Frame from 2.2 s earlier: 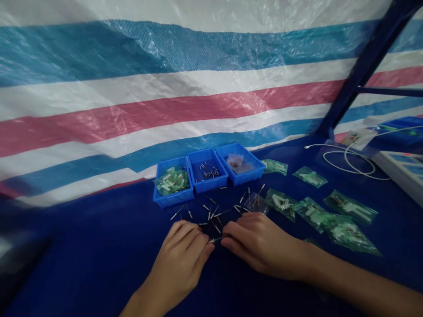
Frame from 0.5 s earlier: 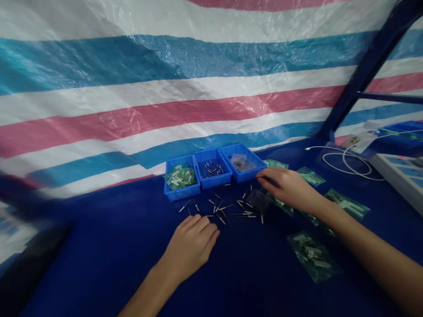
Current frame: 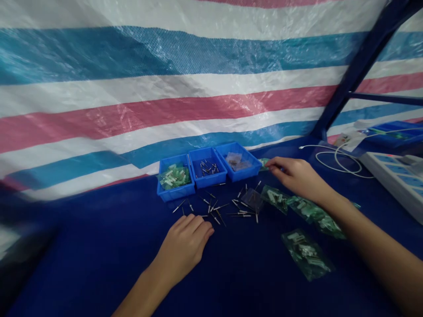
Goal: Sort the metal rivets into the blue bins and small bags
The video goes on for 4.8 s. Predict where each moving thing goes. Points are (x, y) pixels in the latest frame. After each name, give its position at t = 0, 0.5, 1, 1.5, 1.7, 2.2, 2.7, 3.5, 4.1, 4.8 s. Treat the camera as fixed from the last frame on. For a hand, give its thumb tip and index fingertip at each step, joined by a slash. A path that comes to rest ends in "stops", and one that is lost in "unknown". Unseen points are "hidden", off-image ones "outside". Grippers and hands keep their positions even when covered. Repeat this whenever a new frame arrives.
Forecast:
small clear plastic bag: (252, 200) (250, 195) (224, 212) (224, 221) (222, 223) (225, 234) (222, 228) (221, 227) (218, 222) (217, 226)
left hand: (210, 227)/(210, 234) (209, 226)/(212, 230) (211, 224)/(216, 214) (209, 222)/(216, 222) (213, 225)/(216, 227) (216, 232)/(223, 228) (220, 233)/(217, 227) (217, 233)/(218, 228) (211, 229)/(214, 228) (211, 230)/(215, 229)
right hand: (268, 167)/(262, 170) (248, 197)/(244, 188) (229, 209)/(224, 209) (225, 216)/(214, 222) (224, 229)/(220, 228) (222, 225)/(232, 238) (221, 231)/(229, 238) (225, 230)/(226, 235) (223, 247)/(222, 233) (224, 247)/(212, 215)

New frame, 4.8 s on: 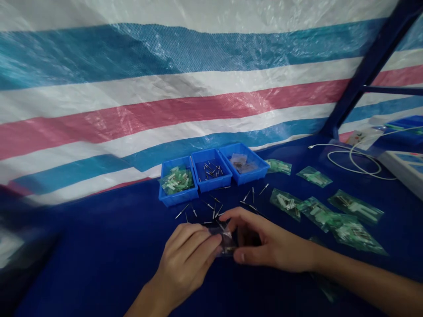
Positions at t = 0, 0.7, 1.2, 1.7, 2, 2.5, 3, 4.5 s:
small clear plastic bag: (223, 241) (228, 240) (227, 237) (231, 233) (226, 219) (225, 225) (225, 246) (232, 233)
left hand: (216, 243)/(221, 241) (221, 245)/(227, 235) (219, 243)/(223, 235) (222, 253)/(235, 244) (214, 246)/(224, 229) (207, 239)/(221, 231) (219, 243)/(222, 246) (212, 240)/(226, 235)
right hand: (232, 264)/(218, 225) (228, 235)/(234, 244) (230, 233)/(234, 243) (232, 233)/(230, 230) (243, 240)/(229, 222) (246, 234)/(224, 231) (236, 245)/(231, 248) (232, 237)/(248, 251)

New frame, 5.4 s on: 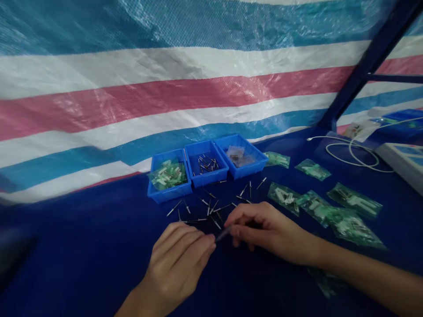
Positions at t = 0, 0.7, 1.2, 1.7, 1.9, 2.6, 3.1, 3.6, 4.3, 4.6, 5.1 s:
small clear plastic bag: (223, 233) (238, 158) stops
green bag of parts: (285, 197) (286, 200) (265, 210) (204, 241) (200, 248) (213, 283) (220, 259) (215, 250) (219, 249) (220, 256) (220, 261)
left hand: (208, 241)/(215, 244) (203, 241)/(215, 243) (209, 248)/(215, 238) (202, 240)/(196, 257) (198, 237)/(189, 264) (200, 241)/(202, 253) (210, 258)/(213, 237) (198, 250)/(210, 240) (202, 251)/(208, 248) (208, 257)/(205, 265) (193, 240)/(193, 259)
right hand: (229, 231)/(225, 233) (279, 191)/(280, 183) (252, 206)/(266, 207) (207, 250)/(199, 231) (211, 251)/(195, 214) (226, 257)/(220, 261) (230, 231)/(228, 228) (223, 243)/(225, 245) (223, 244)/(229, 252) (220, 274)/(227, 258) (232, 281)/(200, 228)

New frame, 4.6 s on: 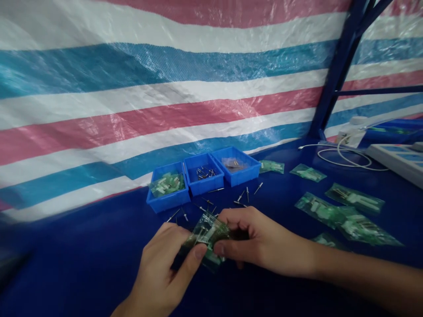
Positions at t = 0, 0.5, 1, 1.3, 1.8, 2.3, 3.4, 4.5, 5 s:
green bag of parts: (209, 238) (209, 244) (212, 236) (212, 232) (210, 230) (209, 237) (202, 227) (203, 216) (198, 213)
left hand: (199, 246)/(197, 256) (186, 230)/(186, 253) (189, 245)/(202, 226) (199, 242)/(208, 246) (194, 244)/(198, 220) (201, 246)/(207, 232) (193, 231)/(193, 244) (183, 234)/(192, 213) unknown
right hand: (210, 259)/(219, 249) (225, 274)/(192, 217) (218, 236)/(220, 249) (217, 234)/(227, 245) (212, 240)/(217, 240) (214, 235)/(199, 209) (218, 216)/(209, 234) (209, 220)/(222, 239) (203, 209)/(216, 234)

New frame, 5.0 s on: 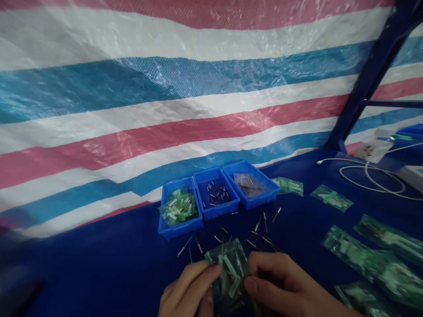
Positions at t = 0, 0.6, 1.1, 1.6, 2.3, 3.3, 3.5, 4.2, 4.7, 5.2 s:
green bag of parts: (229, 276) (231, 280) (224, 278) (230, 297) (232, 285) (233, 285) (229, 272) (253, 184) (181, 204) (179, 207)
right hand: (240, 281)/(252, 303) (247, 287)/(243, 301) (251, 282)/(241, 295) (256, 293)/(236, 285) (240, 280)/(251, 299) (243, 299)/(222, 244) (240, 298)/(241, 299) (262, 198)/(260, 208) (197, 208)/(184, 197) (261, 266)/(245, 245)

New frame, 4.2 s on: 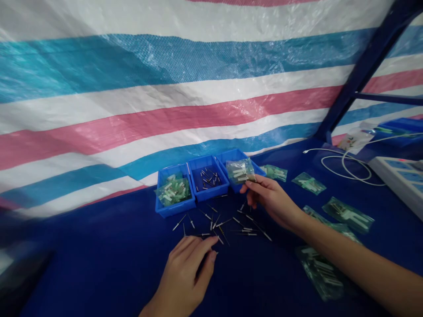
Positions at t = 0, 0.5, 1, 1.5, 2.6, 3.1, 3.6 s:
green bag of parts: (241, 171) (175, 187) (173, 190) stops
metal rivet: hidden hidden hidden hidden (227, 254) (226, 244) (223, 243)
left hand: (212, 252)/(221, 241) (212, 258)/(222, 252) (215, 264)/(227, 257) (211, 265)/(228, 259) (221, 252)/(233, 257) (218, 247)/(225, 247) (212, 243)/(215, 258)
right hand: (246, 182)/(244, 191) (189, 191)/(177, 181) (240, 235)/(229, 220) (239, 236)/(228, 237) (227, 255)/(229, 257) (230, 240)/(230, 248) (230, 236)/(237, 250)

